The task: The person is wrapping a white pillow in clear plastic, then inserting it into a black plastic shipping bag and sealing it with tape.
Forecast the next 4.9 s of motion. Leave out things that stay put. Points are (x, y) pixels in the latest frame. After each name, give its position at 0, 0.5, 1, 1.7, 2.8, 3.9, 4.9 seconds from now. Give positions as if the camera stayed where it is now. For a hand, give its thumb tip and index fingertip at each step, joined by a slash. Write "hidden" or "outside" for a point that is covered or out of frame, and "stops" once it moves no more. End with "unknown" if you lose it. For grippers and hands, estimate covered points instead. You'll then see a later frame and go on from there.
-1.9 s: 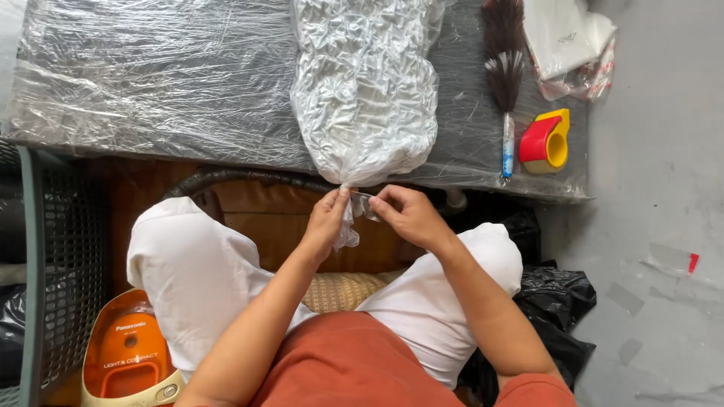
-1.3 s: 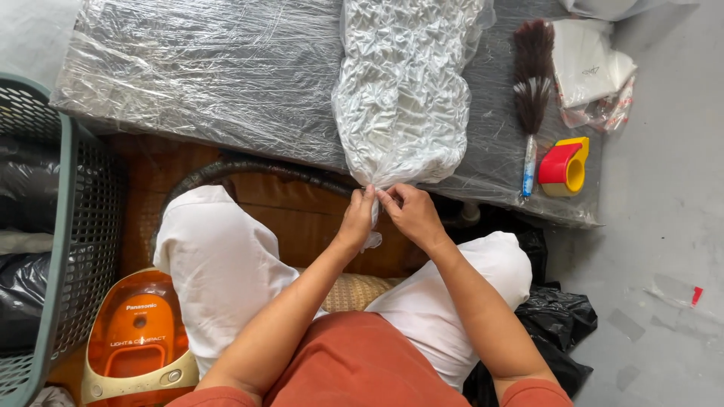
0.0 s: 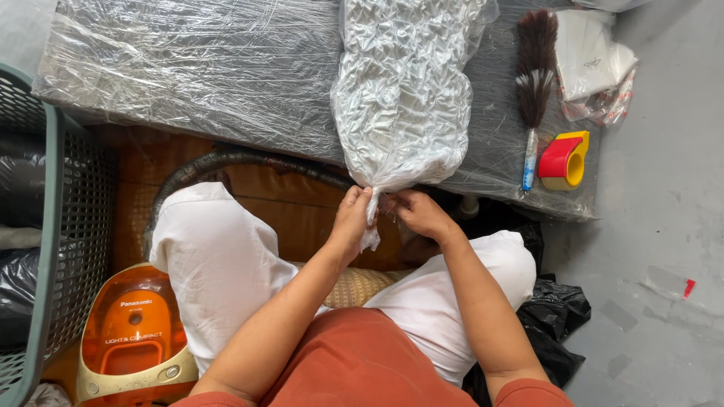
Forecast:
white pillow in clear plastic: (405, 90) (400, 85) (392, 77) (400, 78) (401, 92) (401, 91) (403, 85)
strip of clear tape: (386, 203) (351, 219) (318, 233) (287, 184) (393, 207) hidden (324, 192)
left hand: (369, 187)/(372, 200) (356, 191)/(358, 203) (349, 186)/(348, 194) (350, 186)/(349, 191) (368, 197)/(366, 197) stops
right hand: (391, 206)/(387, 203) (358, 200)/(363, 202) (352, 207)/(358, 210) (326, 184)/(326, 180) (388, 202)/(376, 208) (368, 219)/(349, 170) (327, 227)/(357, 169)

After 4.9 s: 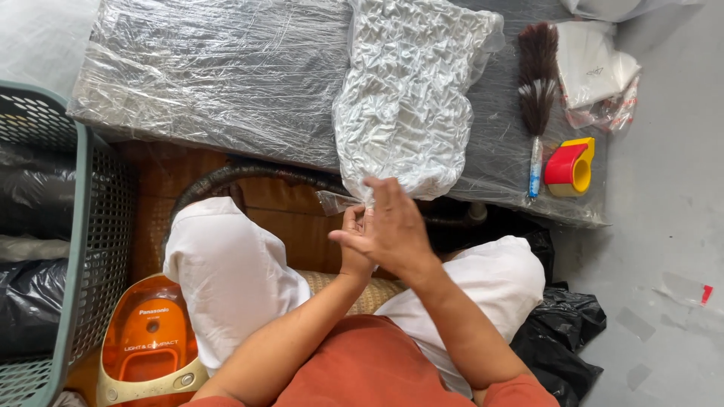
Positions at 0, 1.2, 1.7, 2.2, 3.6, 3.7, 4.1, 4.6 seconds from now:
white pillow in clear plastic: (409, 97) (410, 115) stops
strip of clear tape: (333, 202) (394, 218) stops
left hand: (371, 207)/(369, 206) (384, 217)/(376, 213) stops
right hand: (335, 236)/(364, 180) (412, 220)/(408, 217) (418, 224)/(409, 219) (418, 224)/(412, 219) (409, 228)/(404, 219) (405, 227)/(400, 223) (406, 224)/(402, 222) (405, 230)/(399, 228)

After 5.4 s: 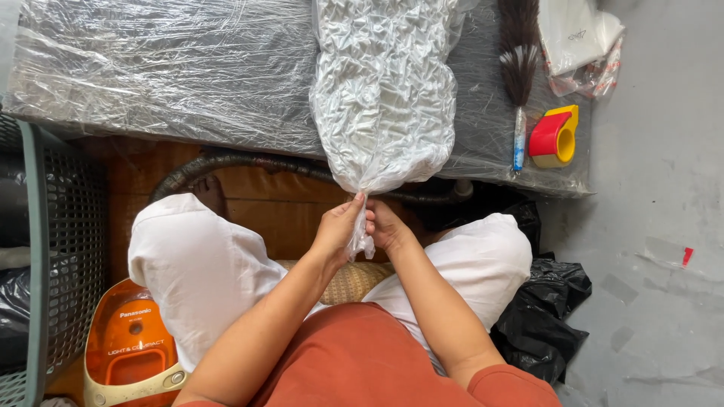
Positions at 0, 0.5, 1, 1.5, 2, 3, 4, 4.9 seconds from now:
white pillow in clear plastic: (384, 90) (378, 86) (388, 79) (396, 88) (418, 89) (405, 85) (392, 65) (392, 64)
strip of clear tape: (347, 201) (326, 199) hidden hidden hidden hidden hidden hidden
left hand: (360, 192)/(367, 206) (355, 192)/(358, 198) (361, 204)/(354, 199) (351, 209)/(346, 199) (371, 186)/(369, 172) (348, 177)/(364, 133) (376, 144)/(354, 96) (368, 149)/(385, 86)
right hand: (360, 203)/(370, 208) (342, 191)/(332, 195) (391, 196)/(394, 165) (386, 202)/(391, 169) (403, 199)/(410, 176) (400, 185)/(406, 154) (374, 145)/(384, 104) (393, 118)/(403, 49)

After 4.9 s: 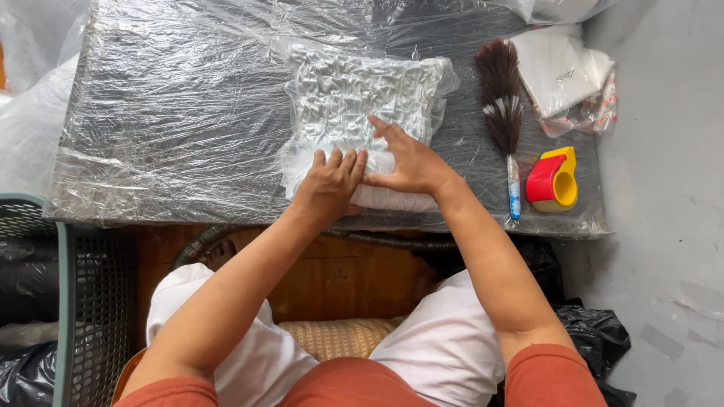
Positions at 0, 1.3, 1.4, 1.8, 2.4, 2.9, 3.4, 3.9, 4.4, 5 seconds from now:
white pillow in clear plastic: (364, 131) (363, 137) (364, 137) (365, 127) (362, 121) (373, 103) (367, 102) (366, 109) (372, 139) (371, 159)
left hand: (357, 206)/(362, 150) (366, 184)/(349, 154) (372, 163)/(354, 137) (383, 132)/(360, 109) (365, 85)/(354, 100) (370, 54)/(357, 68) (378, 54)/(352, 70) (376, 66)/(357, 55) (370, 188)/(359, 100) (363, 216)/(365, 132)
right hand: (367, 181)/(371, 118) (375, 186)/(382, 146) (377, 170)/(383, 147) (382, 146)/(383, 137) (377, 81)/(379, 72) (384, 58)/(395, 75) (368, 55)/(394, 73) (379, 70)/(390, 97) (381, 129)/(392, 119) (387, 216)/(391, 147)

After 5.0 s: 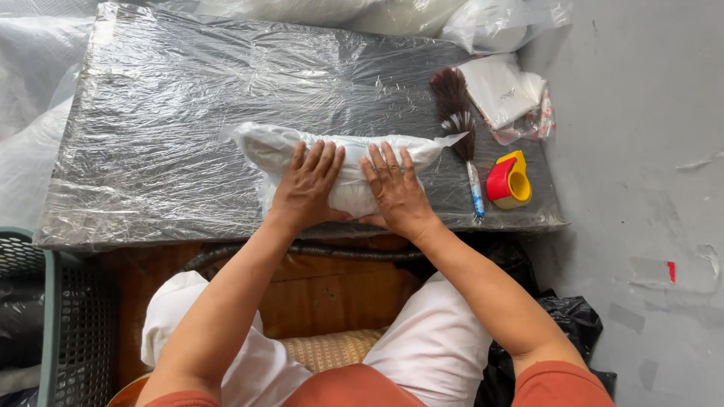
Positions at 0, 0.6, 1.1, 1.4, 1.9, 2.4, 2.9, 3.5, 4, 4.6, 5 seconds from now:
white pillow in clear plastic: (348, 172) (345, 164) (348, 168) (350, 166) (348, 166) (347, 169) (345, 167) (331, 168) (319, 173) (342, 167) (343, 159)
red and yellow tape dispenser: (509, 181) (509, 181) (509, 181) (509, 181) (508, 175) (508, 184) (545, 127) (421, 120) (379, 143) (369, 147) (377, 169)
left hand: (344, 223)/(342, 148) (352, 203)/(350, 155) (355, 202)/(359, 162) (354, 205)/(365, 161) (358, 197)/(364, 166) (346, 189)/(362, 170) (336, 185)/(361, 165) (343, 184)/(358, 166) (342, 182)/(354, 164) (361, 201)/(343, 155) (355, 205)/(344, 148)
right hand: (366, 222)/(364, 158) (367, 181)/(365, 161) (366, 192)/(371, 159) (366, 192)/(370, 160) (492, 156)/(507, 147) (493, 190)/(508, 194) (580, 115)/(558, 106) (436, 85)/(427, 99) (370, 110)/(373, 126) (347, 125)/(352, 145) (376, 155)/(371, 168)

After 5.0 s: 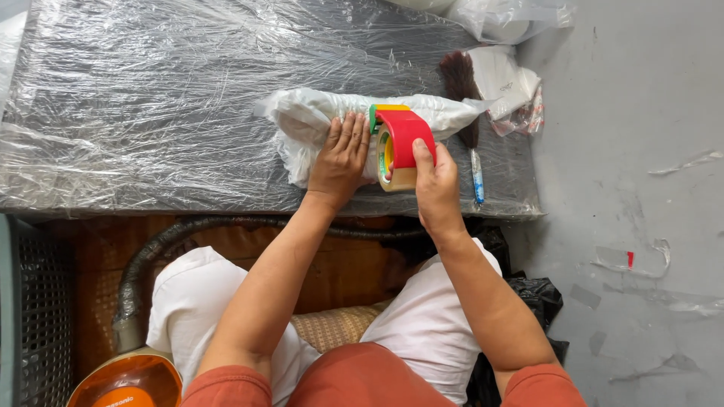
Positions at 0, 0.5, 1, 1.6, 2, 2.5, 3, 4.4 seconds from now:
white pillow in clear plastic: (362, 133) (362, 132) (368, 146) (371, 149) (370, 149) (371, 151) (373, 150) (369, 143)
red and yellow tape dispenser: (402, 147) (400, 234) (392, 238) (387, 236) (391, 230) (380, 262) (506, 170) (517, 171)
left hand: (367, 182)/(369, 122) (363, 176)/(366, 115) (368, 168)/(373, 134) (371, 201)/(373, 140) (370, 199)/(375, 140) (373, 198)/(376, 142) (373, 195)/(385, 143) (360, 185)/(300, 129)
right hand: (423, 135)/(412, 148) (418, 246)/(406, 251) (400, 246)/(391, 254) (390, 241)/(383, 250) (399, 225)/(390, 235) (383, 255)/(377, 268) (498, 180)/(507, 182) (383, 153)/(399, 115)

